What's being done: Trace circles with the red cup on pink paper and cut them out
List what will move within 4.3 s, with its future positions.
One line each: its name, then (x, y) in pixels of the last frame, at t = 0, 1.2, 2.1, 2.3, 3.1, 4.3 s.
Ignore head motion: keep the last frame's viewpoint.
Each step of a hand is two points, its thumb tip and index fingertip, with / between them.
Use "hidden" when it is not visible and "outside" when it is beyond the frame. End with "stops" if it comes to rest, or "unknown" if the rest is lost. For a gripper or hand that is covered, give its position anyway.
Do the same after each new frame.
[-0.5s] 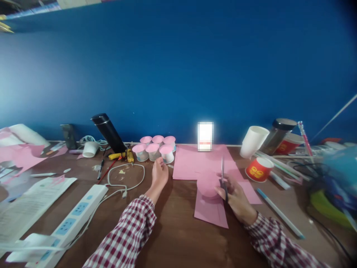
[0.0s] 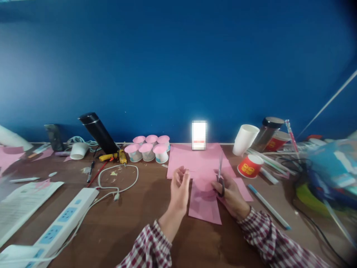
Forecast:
black-handled scissors: (220, 177) (216, 178) (207, 185) stops
pink paper circle: (204, 179) (201, 172) (192, 170) stops
left hand: (188, 171)/(184, 167) (197, 172)/(194, 175) (195, 174)/(191, 177) (195, 174)/(192, 179) stops
right hand: (212, 181)/(214, 170) (209, 184)/(210, 175) (204, 191)/(200, 183) stops

